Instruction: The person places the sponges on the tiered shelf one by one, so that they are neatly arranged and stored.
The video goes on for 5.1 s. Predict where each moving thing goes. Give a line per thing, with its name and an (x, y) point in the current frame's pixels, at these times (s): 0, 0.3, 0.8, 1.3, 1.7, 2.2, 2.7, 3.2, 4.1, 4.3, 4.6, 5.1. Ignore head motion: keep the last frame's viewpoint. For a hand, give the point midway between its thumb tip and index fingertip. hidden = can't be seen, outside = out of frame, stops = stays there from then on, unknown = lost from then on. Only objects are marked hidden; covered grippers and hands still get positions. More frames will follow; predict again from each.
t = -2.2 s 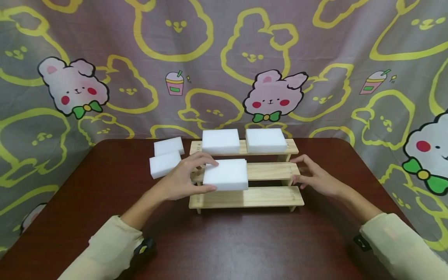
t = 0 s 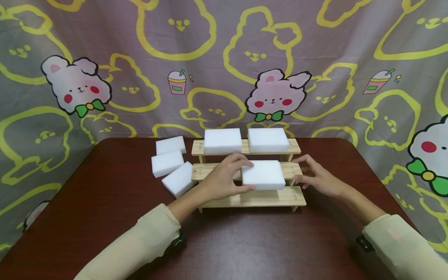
white rectangular sponge: (262, 175) (267, 174) (271, 173) (272, 172) (272, 172) (271, 172) (272, 171) (272, 169) stops
left hand: (254, 178) (257, 177) (261, 176) (263, 175) (263, 175) (259, 176) (261, 175) (261, 172) (261, 167) (261, 167) (261, 167) (255, 167)

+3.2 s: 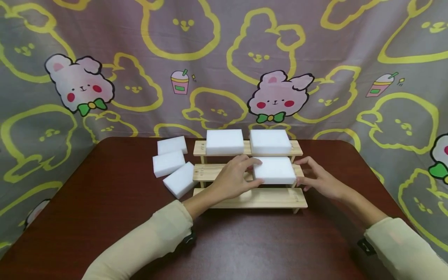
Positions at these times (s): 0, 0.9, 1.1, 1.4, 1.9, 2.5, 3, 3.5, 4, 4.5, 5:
left hand: (262, 174) (263, 169) (263, 169) (263, 169) (256, 168) (232, 174) (205, 167) (185, 170) (179, 178) (180, 182) (176, 178)

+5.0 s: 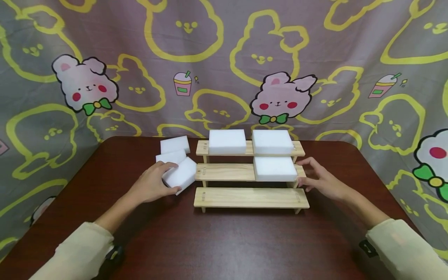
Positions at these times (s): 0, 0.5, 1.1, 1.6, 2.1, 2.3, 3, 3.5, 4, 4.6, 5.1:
white rectangular sponge: (180, 176) (177, 173) (173, 167) (173, 164) (174, 163) (176, 162) (179, 164) (180, 165) (180, 166) (191, 172) (204, 176)
left hand: (178, 178) (173, 176) (166, 171) (164, 167) (166, 167) (166, 167) (171, 168) (172, 168) (171, 171) (181, 176) (194, 179)

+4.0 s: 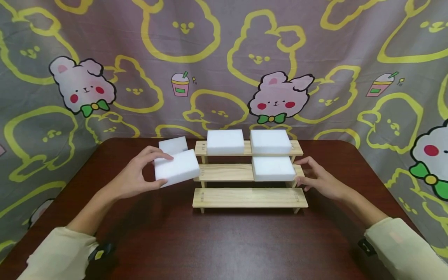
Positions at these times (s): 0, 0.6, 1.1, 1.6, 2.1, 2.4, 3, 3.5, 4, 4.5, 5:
white rectangular sponge: (177, 167) (188, 173) (202, 176) (212, 175) (220, 175) (223, 174) (223, 175) (223, 174) (224, 172) (225, 170) (225, 168)
left hand: (169, 172) (179, 176) (192, 179) (202, 180) (211, 179) (213, 179) (210, 180) (210, 179) (211, 177) (212, 174) (213, 171)

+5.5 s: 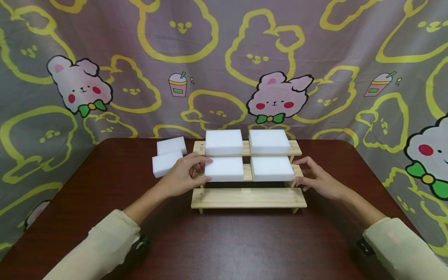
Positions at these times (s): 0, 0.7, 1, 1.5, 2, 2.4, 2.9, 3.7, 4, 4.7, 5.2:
left hand: (211, 171) (202, 171) (192, 169) (174, 164) (163, 161) (161, 164) (162, 167) (160, 170) (161, 171) (161, 167) (164, 167)

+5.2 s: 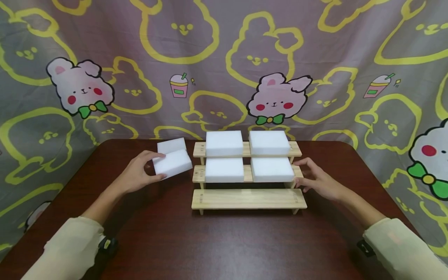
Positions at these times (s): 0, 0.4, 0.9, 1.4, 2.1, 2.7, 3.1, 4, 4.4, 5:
white rectangular sponge: (172, 163) (174, 163) (174, 162) (170, 158) (165, 155) (170, 157) (173, 156) (190, 164) (192, 165) (200, 165)
left hand: (164, 167) (167, 167) (167, 166) (162, 163) (156, 161) (161, 162) (163, 161) (180, 167) (183, 169) (191, 169)

